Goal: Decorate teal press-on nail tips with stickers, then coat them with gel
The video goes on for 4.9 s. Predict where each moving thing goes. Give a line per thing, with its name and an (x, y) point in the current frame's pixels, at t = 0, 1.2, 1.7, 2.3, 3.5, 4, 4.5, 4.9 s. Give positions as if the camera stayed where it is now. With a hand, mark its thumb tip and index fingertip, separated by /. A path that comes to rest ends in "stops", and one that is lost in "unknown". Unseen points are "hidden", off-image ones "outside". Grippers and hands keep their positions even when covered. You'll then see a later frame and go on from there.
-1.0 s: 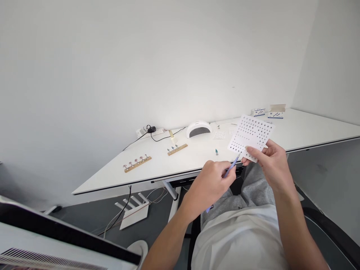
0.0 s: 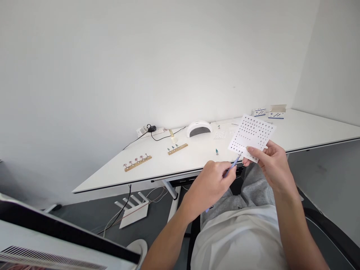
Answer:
purple tweezers: (231, 167) (232, 167) (223, 156) (220, 163) (220, 162) (208, 149) (194, 147) (193, 147)
white sticker sheet with dense rows of small stars: (251, 137) (250, 139) (252, 139) (251, 142) (239, 146) (252, 142) (247, 136) (247, 136)
left hand: (235, 168)/(222, 181) (236, 169)/(224, 182) (221, 160)/(230, 149) (218, 163)/(232, 160) (220, 162)/(232, 159) (211, 150)/(214, 149) (198, 146)/(198, 148) (198, 146)/(198, 147)
right hand: (246, 147)/(248, 145) (247, 147)/(248, 144) (249, 150)/(247, 145) (250, 153)/(249, 148) (245, 156)/(245, 152) (255, 137)/(258, 132) (219, 151)/(220, 150) (215, 150)/(217, 151)

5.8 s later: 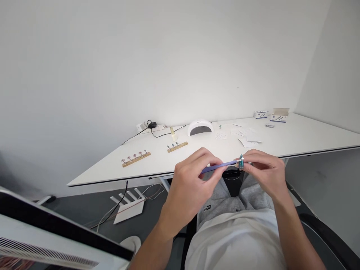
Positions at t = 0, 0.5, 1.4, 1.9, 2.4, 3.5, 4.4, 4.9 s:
purple tweezers: (218, 167) (220, 171) (221, 172) (222, 172) (222, 172) (213, 156) (200, 148) (203, 149)
teal nail tip on a small stand: (241, 162) (243, 161) (243, 161) (243, 161) (243, 161) (239, 163) (206, 188) (204, 190)
left hand: (223, 165)/(223, 170) (225, 169)/(224, 175) (224, 171)/(224, 177) (225, 170)/(225, 177) (224, 170)/(226, 177) (210, 159)/(221, 154) (210, 144)/(197, 142) (215, 147)/(201, 145)
right hand: (240, 164)/(238, 163) (242, 163)/(240, 161) (241, 163)/(240, 162) (242, 163)/(240, 161) (242, 162)/(240, 160) (237, 164)/(236, 164) (220, 181)/(219, 181) (219, 180)/(216, 183)

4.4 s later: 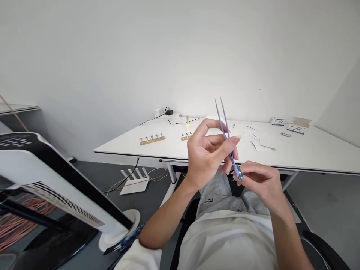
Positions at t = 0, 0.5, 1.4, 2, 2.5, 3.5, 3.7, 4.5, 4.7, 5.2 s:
left hand: (240, 137)/(226, 133) (244, 141)/(229, 136) (245, 146)/(232, 141) (243, 144)/(230, 141) (241, 143)/(228, 141) (245, 145)/(232, 143) (242, 144)/(229, 141) (239, 144)/(230, 142) (239, 144)/(230, 142) (234, 141)/(226, 140)

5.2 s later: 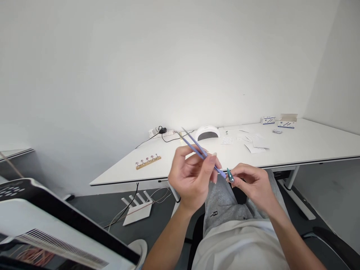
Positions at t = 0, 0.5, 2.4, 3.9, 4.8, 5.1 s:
purple tweezers: (202, 154) (195, 150) (188, 146) (239, 161) (240, 165) (236, 163)
white sticker sheet with round shiny decals: hidden hidden (256, 141) (243, 145) (254, 143) (257, 142)
teal nail tip on a small stand: (230, 175) (231, 162) (227, 157) stops
left hand: (213, 155)/(205, 155) (205, 151)/(198, 152) (198, 148)/(190, 149) (241, 168)/(240, 176) (243, 169)/(240, 180) (238, 167)/(239, 163)
right hand: (228, 179)/(227, 180) (230, 164)/(229, 165) (259, 133)/(262, 132) (251, 158)/(248, 159) (256, 155)/(252, 156) (257, 154)/(253, 156)

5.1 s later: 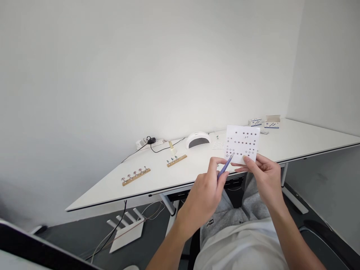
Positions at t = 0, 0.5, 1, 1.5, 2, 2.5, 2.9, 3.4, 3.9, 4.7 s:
purple tweezers: (224, 167) (226, 171) (226, 172) (227, 171) (227, 171) (227, 171) (230, 167) (216, 156) (204, 152) (218, 168)
teal nail tip on a small stand: (217, 162) (217, 162) (217, 162) (217, 162) (217, 162) (217, 162) (217, 162) (217, 162) (217, 162) (238, 159)
left hand: (226, 172)/(228, 167) (227, 173)/(229, 178) (227, 173)/(229, 178) (228, 172)/(228, 180) (229, 172)/(230, 179) (230, 170)/(233, 175) (229, 167)/(232, 176) (215, 163)/(217, 168) (202, 158)/(205, 163) (219, 169)/(222, 172)
right hand: (243, 157)/(241, 159) (242, 158)/(240, 160) (241, 159)/(240, 163) (242, 159)/(241, 164) (242, 159)/(240, 162) (242, 159)/(240, 161) (243, 159)/(241, 157) (246, 145)/(248, 144) (227, 156)/(228, 154) (236, 161)/(235, 161)

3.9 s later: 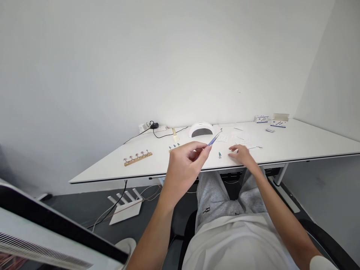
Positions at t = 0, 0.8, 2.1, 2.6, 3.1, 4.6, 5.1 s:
purple tweezers: (211, 142) (224, 160) (231, 170) (231, 170) (232, 169) (234, 165) (226, 159)
teal nail tip on a small stand: (220, 155) (245, 153) (250, 158) (250, 158) (250, 158) (247, 157) (250, 158)
left hand: (209, 148)/(211, 153) (225, 161)/(227, 164) (234, 169)/(235, 175) (233, 169)/(233, 175) (233, 169)/(233, 175) (234, 168)/(231, 171) (225, 162)/(226, 162)
right hand: (229, 150)/(231, 148) (242, 156)/(240, 155) (252, 161)/(246, 161) stops

